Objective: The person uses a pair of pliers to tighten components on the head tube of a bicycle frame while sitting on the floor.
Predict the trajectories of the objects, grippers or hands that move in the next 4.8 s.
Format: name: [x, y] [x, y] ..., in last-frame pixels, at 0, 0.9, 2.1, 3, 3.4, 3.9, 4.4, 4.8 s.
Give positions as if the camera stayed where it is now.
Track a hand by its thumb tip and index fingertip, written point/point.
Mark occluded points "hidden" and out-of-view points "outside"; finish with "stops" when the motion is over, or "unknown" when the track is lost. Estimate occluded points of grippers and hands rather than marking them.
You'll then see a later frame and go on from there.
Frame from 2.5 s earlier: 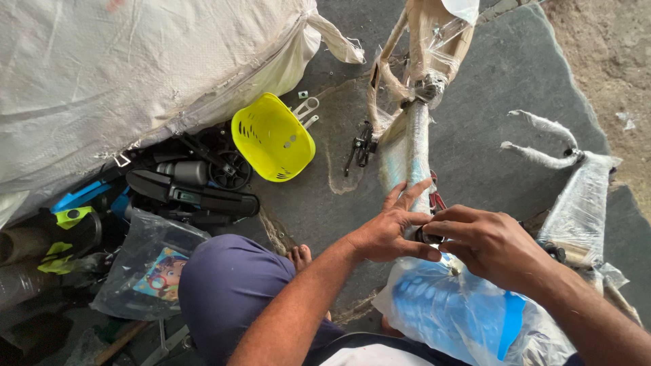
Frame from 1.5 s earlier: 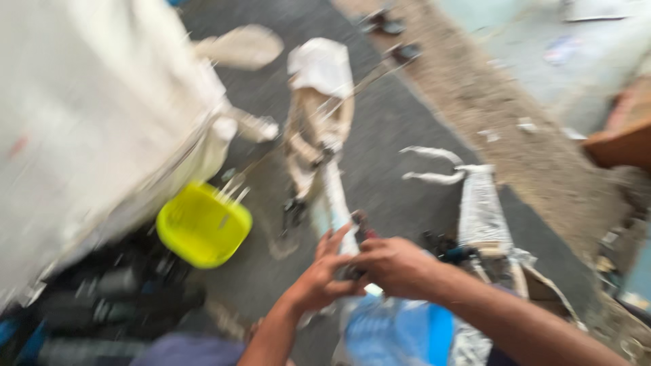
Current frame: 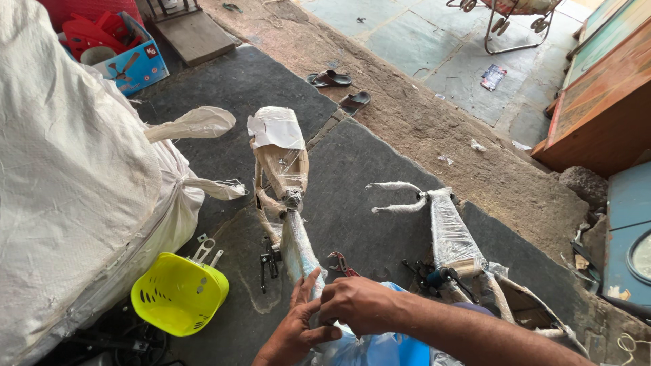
wrapped light blue bicycle frame: [295, 234] [285, 234] stops
left hand: [342, 336]/[342, 309] [339, 331]/[338, 292] [338, 332]/[336, 294] [337, 328]/[334, 291] [337, 328]/[335, 290] [337, 328]/[335, 290] [336, 328]/[334, 290] [334, 323]/[333, 288]
right hand: [338, 322]/[329, 320] [332, 327]/[318, 289] [328, 311]/[332, 308] [330, 313]/[346, 305] [328, 320]/[310, 295] [329, 312]/[309, 293] [329, 312]/[305, 296] [325, 313]/[330, 294]

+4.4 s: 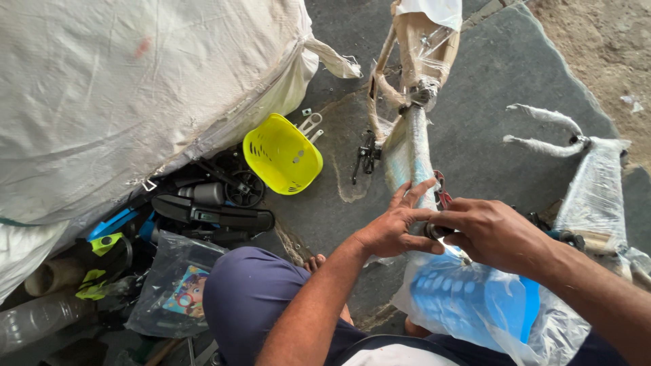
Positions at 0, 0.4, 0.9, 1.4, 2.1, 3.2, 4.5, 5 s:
right hand: [444, 241]/[422, 215] [440, 240]/[447, 224] [443, 234]/[442, 223] [448, 238]/[429, 224] [440, 236]/[438, 217] [440, 235]/[427, 212] [432, 232]/[454, 219] [439, 219]/[458, 215]

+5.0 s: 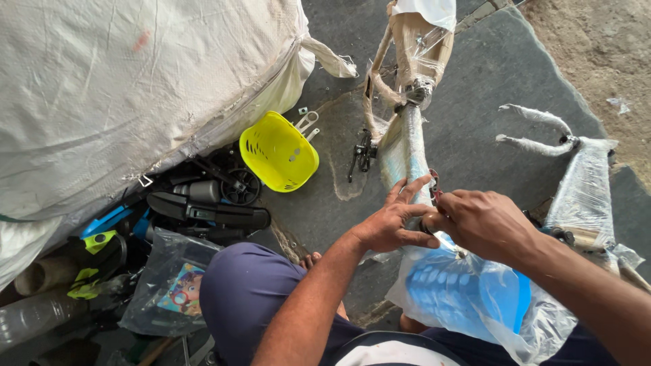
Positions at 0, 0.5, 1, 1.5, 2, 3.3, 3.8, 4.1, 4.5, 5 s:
right hand: [435, 221]/[453, 217] [428, 241]/[432, 211] [436, 235]/[439, 219] [431, 231]/[440, 225] [437, 236]/[442, 222] [437, 232]/[434, 214] [440, 228]/[440, 214] [446, 232]/[427, 219] [439, 232]/[427, 213] [440, 232]/[424, 207]

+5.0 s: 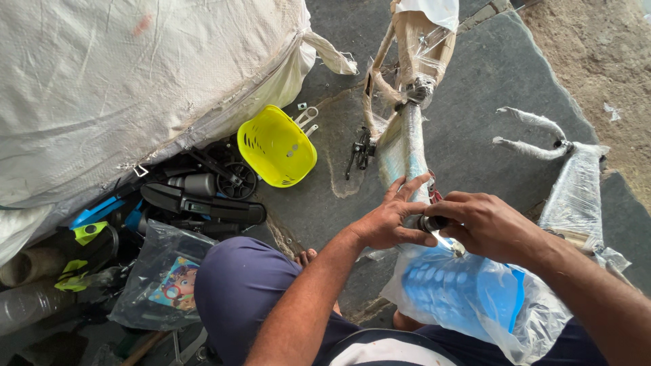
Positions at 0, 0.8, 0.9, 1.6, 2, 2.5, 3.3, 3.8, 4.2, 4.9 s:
blue basket in clear plastic bag: [463, 288] [463, 288] [463, 288] [463, 288] [463, 288] [463, 288] [463, 288] [466, 290] [489, 301] [465, 323]
black headset locknut: [432, 223] [429, 222] [429, 224] [427, 224] [430, 223] [430, 223] [433, 220] [443, 235] stops
wrapped light blue bicycle frame: [407, 136] [407, 137] [407, 137] [408, 137] [407, 138] [405, 138] [403, 137] [412, 147] [418, 144] [419, 147]
left hand: [433, 251]/[440, 215] [434, 250]/[440, 216] [434, 250]/[439, 217] [434, 251]/[440, 216] [433, 251]/[439, 218] [432, 252]/[438, 216] [431, 250]/[437, 217] [459, 251]/[437, 223] [451, 242]/[445, 214] [452, 250]/[449, 196]
right hand: [435, 234]/[421, 209] [439, 232]/[420, 216] [440, 233]/[421, 217] [434, 233]/[422, 219] [431, 225]/[452, 224] [430, 232]/[433, 221] [435, 232]/[445, 223] [509, 264]/[513, 242] [475, 347]/[476, 316] [404, 351]/[424, 344]

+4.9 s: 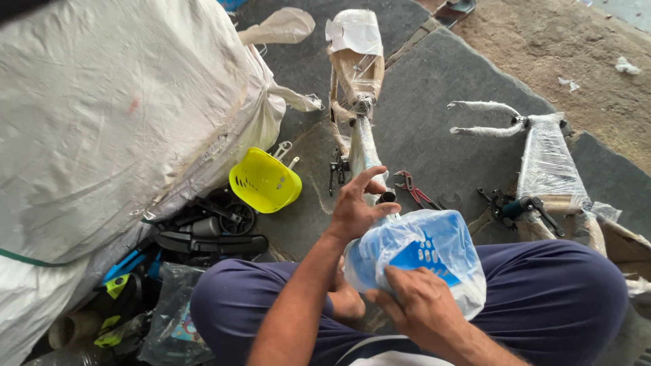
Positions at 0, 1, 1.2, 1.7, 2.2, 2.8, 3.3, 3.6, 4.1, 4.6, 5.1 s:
blue basket in clear plastic bag: [414, 260] [412, 253] [417, 251] hidden hidden [409, 239] [405, 257] [405, 256] [401, 251] [402, 254] [406, 255]
black headset locknut: [388, 198] [386, 188] [384, 204] [392, 218] [390, 213] [389, 206] [384, 201] [382, 202] [384, 204] [383, 202] [388, 205]
left hand: [401, 210]/[385, 168] [376, 197]/[370, 174] [391, 264]/[381, 228] [374, 240]/[381, 232] [376, 240]/[380, 233] [369, 241]/[373, 233] [368, 227]/[373, 220] [366, 222]/[371, 217] [365, 224]/[370, 217] stops
right hand: [373, 297]/[391, 290] [391, 200]/[385, 182] [379, 213]/[395, 203] [386, 224]/[408, 215] [388, 215]/[412, 216] [382, 209]/[409, 217] [373, 204]/[395, 194] [371, 206]/[395, 196] [378, 201]/[411, 208] [374, 207]/[397, 198] [382, 204]/[412, 211]

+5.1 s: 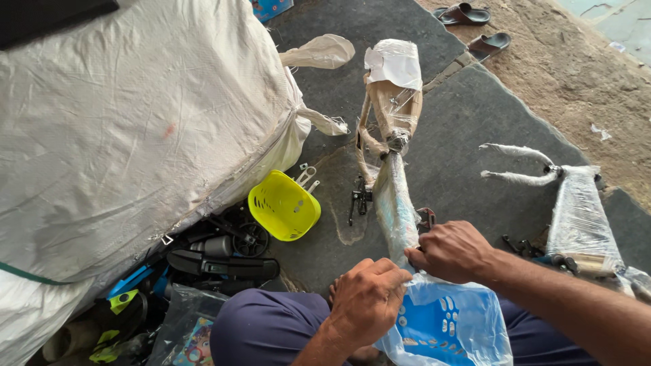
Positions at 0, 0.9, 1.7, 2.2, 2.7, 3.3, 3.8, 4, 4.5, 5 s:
blue basket in clear plastic bag: [446, 323] [442, 319] [446, 311] [443, 323] [445, 327] [441, 327] [439, 323] [439, 322] [441, 318] [431, 300]
wrapped light blue bicycle frame: [393, 186] [393, 186] [393, 186] [393, 186] [393, 186] [393, 186] [393, 186] [393, 186] [393, 186] [388, 173]
red-handled pliers: [426, 218] [426, 218] [426, 218] [426, 218] [426, 218] [426, 218] [426, 218] [426, 218] [426, 218] [429, 232]
left hand: [404, 287]/[409, 278] [401, 287]/[407, 280] [404, 286]/[407, 278] [406, 292]/[410, 283] [407, 289]/[411, 280] [407, 288]/[410, 279] [406, 284]/[409, 276] [406, 286]/[409, 277] [415, 292]/[408, 280] [420, 268]/[416, 242]
right hand: [412, 253]/[444, 264] [406, 258]/[436, 256] [413, 261]/[426, 260] [409, 258]/[436, 256] [412, 261]/[443, 254] [407, 256]/[438, 253] [408, 252]/[438, 256] [404, 250]/[436, 255] [412, 226]/[440, 236] [433, 253]/[444, 244]

